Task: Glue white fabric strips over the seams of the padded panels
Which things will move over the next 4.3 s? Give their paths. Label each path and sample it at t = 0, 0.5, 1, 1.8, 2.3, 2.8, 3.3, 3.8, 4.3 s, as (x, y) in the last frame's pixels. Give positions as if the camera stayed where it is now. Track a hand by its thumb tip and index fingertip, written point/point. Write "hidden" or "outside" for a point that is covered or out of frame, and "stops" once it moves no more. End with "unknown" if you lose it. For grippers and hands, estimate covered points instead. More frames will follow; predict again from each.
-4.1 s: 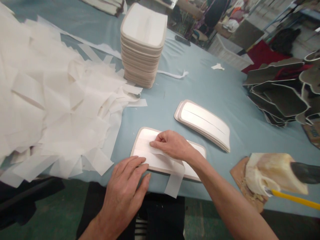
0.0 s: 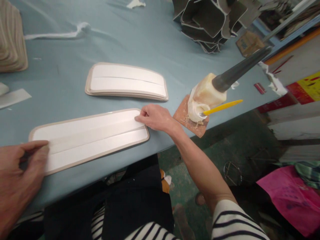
white fabric strip: (96, 132) (95, 132) (97, 135) (88, 135) (95, 137) (95, 135) (88, 137) stops
right hand: (137, 117)/(142, 122) (138, 119)/(141, 122) (145, 119)/(144, 116) (77, 121)/(80, 117) (107, 120)/(109, 118) (105, 130)/(109, 128) (111, 128)/(115, 129) stops

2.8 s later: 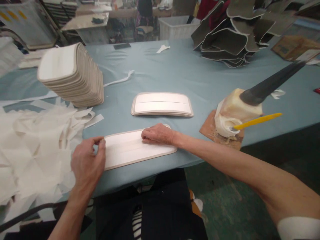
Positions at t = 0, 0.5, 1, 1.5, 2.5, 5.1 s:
yellow-handled glue brush: (255, 121) (255, 121) (255, 121) (255, 121) (255, 121) (285, 126)
left hand: (107, 139)/(107, 138) (140, 128)/(137, 119) (115, 130)/(110, 122) (77, 125)/(73, 122) (176, 146)/(188, 152) unknown
right hand: (143, 140)/(146, 138) (148, 139)/(149, 139) (147, 139)/(150, 140) (146, 139)/(148, 139) (172, 110)/(172, 106) (273, 122)/(262, 128)

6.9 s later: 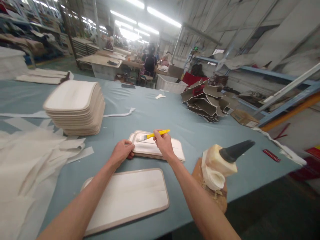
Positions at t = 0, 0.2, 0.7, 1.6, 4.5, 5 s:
white padded panel with beige edging: (158, 145) (157, 145) (157, 145) (160, 144) (170, 146) (164, 149)
yellow-handled glue brush: (154, 135) (152, 134) (151, 134) (194, 141) (233, 171) (233, 175)
left hand: (136, 144)/(134, 144) (136, 144)/(134, 144) (136, 143)/(134, 144) (135, 145)/(134, 143) (141, 145)/(143, 145) unknown
right hand: (154, 129)/(153, 135) (151, 130)/(150, 135) (150, 131)/(148, 135) (193, 138)/(191, 143) (224, 163)/(226, 169) (215, 177)/(203, 182)

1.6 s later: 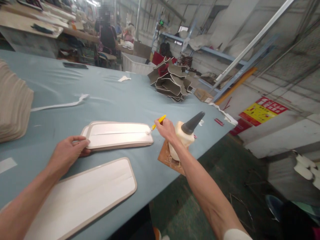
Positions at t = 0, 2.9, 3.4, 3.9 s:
white padded panel with beige edging: (120, 134) (131, 135) (117, 141) (94, 152)
yellow-handled glue brush: (158, 123) (191, 143) (190, 146) (190, 146)
left hand: (89, 142)/(87, 140) (93, 141)/(94, 140) unknown
right hand: (156, 121)/(156, 126) (184, 138)/(186, 142) (175, 152)/(167, 159) (149, 150)/(149, 146)

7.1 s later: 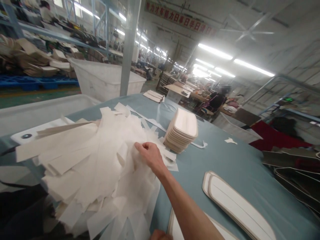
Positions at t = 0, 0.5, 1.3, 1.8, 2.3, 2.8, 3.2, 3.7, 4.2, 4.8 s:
white fabric strip: (131, 160) (143, 149) outside outside outside outside stops
right hand: (138, 143)/(140, 151) (156, 135)/(153, 140) outside outside (196, 221)/(197, 230) (190, 214)/(190, 226) (189, 214)/(190, 224) (189, 214)/(189, 224) (188, 213)/(188, 222) (193, 213)/(190, 220)

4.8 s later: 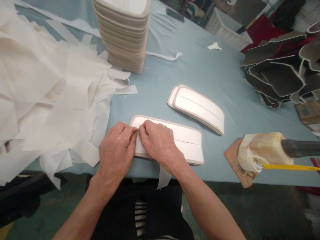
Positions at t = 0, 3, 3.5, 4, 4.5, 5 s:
white fabric strip: (163, 151) (170, 137) (170, 136) (173, 137) (161, 136) (165, 137)
right hand: (142, 127)/(144, 132) (205, 138)/(201, 136) (205, 138)/(202, 137) (210, 140)/(205, 140) (188, 147)/(183, 141) (189, 147)/(184, 141)

